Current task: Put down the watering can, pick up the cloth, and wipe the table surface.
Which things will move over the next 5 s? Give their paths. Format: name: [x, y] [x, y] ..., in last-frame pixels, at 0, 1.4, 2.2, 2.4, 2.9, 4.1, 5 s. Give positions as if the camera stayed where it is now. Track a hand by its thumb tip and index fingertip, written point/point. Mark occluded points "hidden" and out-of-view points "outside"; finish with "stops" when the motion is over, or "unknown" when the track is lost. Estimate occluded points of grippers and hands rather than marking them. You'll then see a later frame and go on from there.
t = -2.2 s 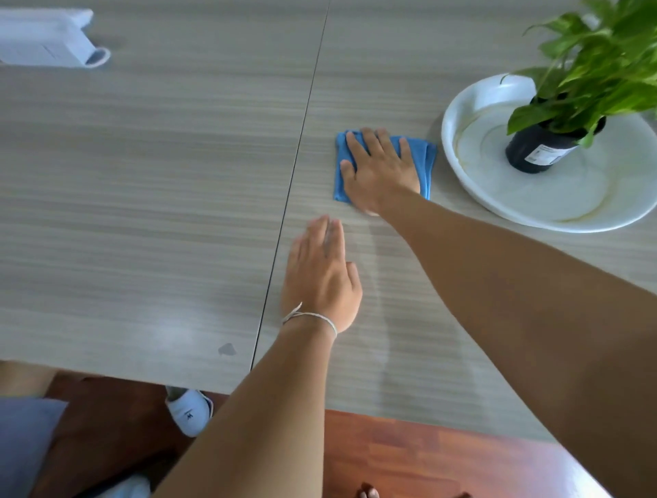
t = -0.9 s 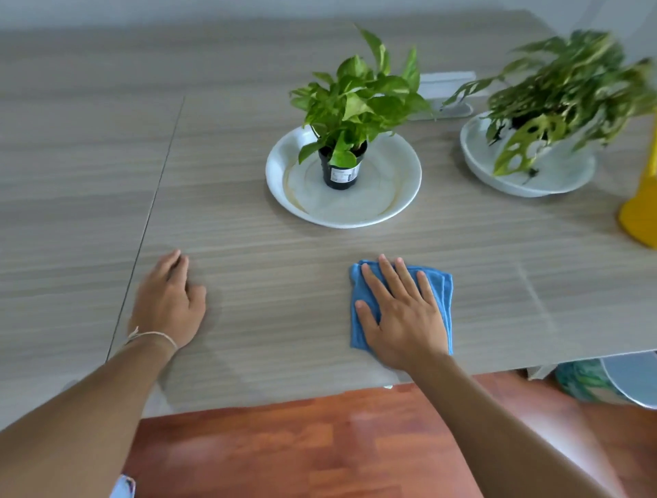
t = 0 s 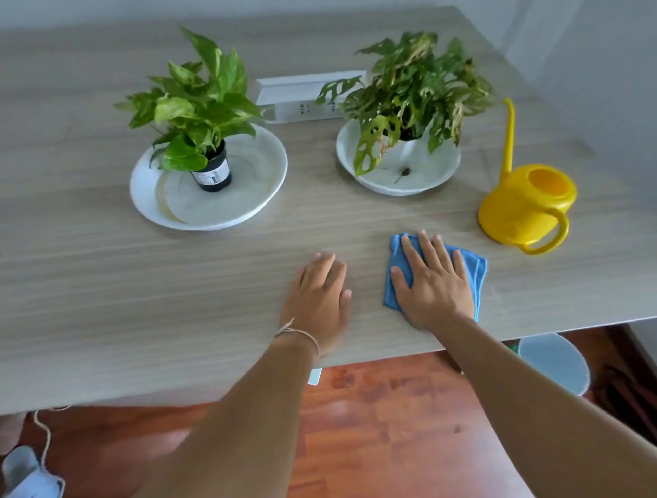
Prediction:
blue folded cloth: [435, 275] [444, 283] [498, 240] [501, 238] [476, 296] [475, 188] [470, 191]
yellow watering can: [526, 205] [526, 205] [543, 190] [548, 186] stops
right hand: [398, 265]/[409, 234] [406, 271]/[423, 242] [463, 226]/[481, 206] [466, 225]/[485, 205] [432, 286]/[446, 259] [434, 180]/[461, 158] [446, 177]/[458, 161]

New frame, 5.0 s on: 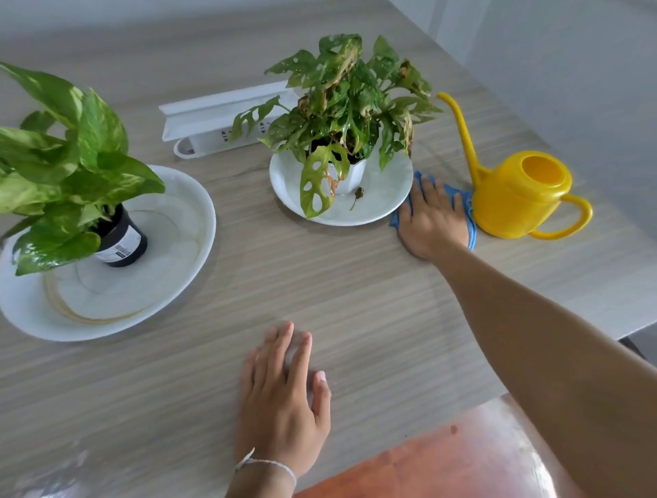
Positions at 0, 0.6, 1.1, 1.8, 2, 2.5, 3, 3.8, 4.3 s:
blue folded cloth: [435, 209] [419, 323] [461, 342] [577, 293] [560, 311] [358, 367] [268, 307] [259, 193] [254, 187]
left hand: [315, 374]/[304, 338] [307, 371]/[299, 339] [299, 367]/[294, 343] [307, 366]/[294, 343] [308, 372]/[295, 345] [254, 376]/[259, 340] [156, 391]/[156, 356] stops
right hand: [407, 199]/[416, 176] [375, 320]/[383, 277] [416, 342]/[424, 295] [530, 280]/[541, 249] [510, 297]/[526, 265] [302, 372]/[321, 316] [215, 318]/[232, 271] [223, 213]/[223, 166] [222, 202]/[224, 166]

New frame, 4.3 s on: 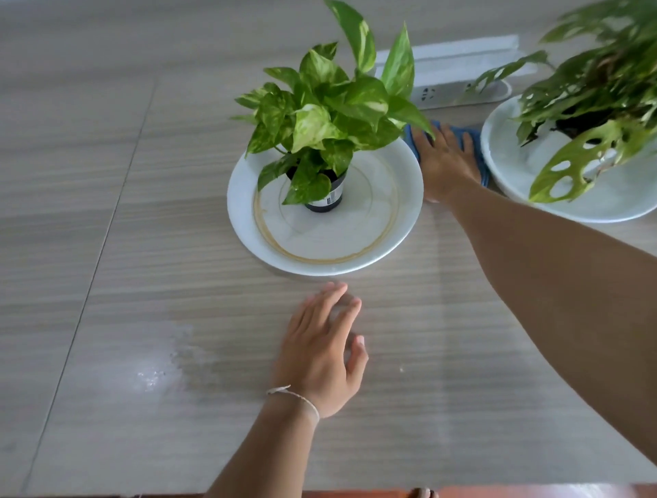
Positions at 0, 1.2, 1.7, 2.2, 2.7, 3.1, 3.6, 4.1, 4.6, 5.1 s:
blue folded cloth: [448, 155] [354, 340] [233, 277] [208, 187] [203, 252] [219, 360] [512, 349] [473, 360] [248, 362] [181, 357]
left hand: [354, 337]/[353, 304] [183, 336]/[195, 312] [136, 343]/[137, 309] [148, 338]/[132, 303] [119, 341]/[124, 302] [99, 344]/[118, 310] [102, 342]/[121, 312] [117, 339]/[127, 312] [108, 342]/[121, 317] [65, 339]/[88, 311]
right hand: [409, 166]/[419, 126] [290, 347]/[313, 294] [169, 291]/[191, 246] [152, 198]/[174, 167] [140, 269]/[160, 228] [150, 392]/[166, 336] [444, 352]/[474, 308] [404, 359]/[427, 307] [176, 384]/[195, 325] [105, 385]/[124, 325]

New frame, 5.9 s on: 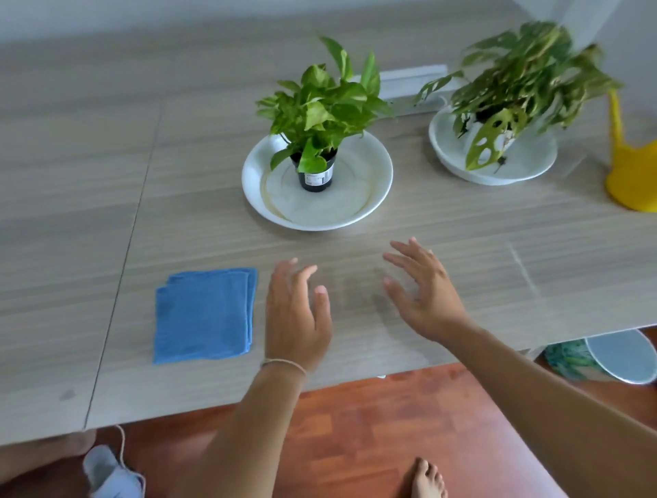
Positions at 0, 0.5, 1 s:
left hand: [317, 288]/[313, 271] [411, 282]/[378, 255] [408, 283]/[374, 258]
right hand: [387, 278]/[385, 258] [484, 268]/[488, 234] [483, 269]/[485, 233]

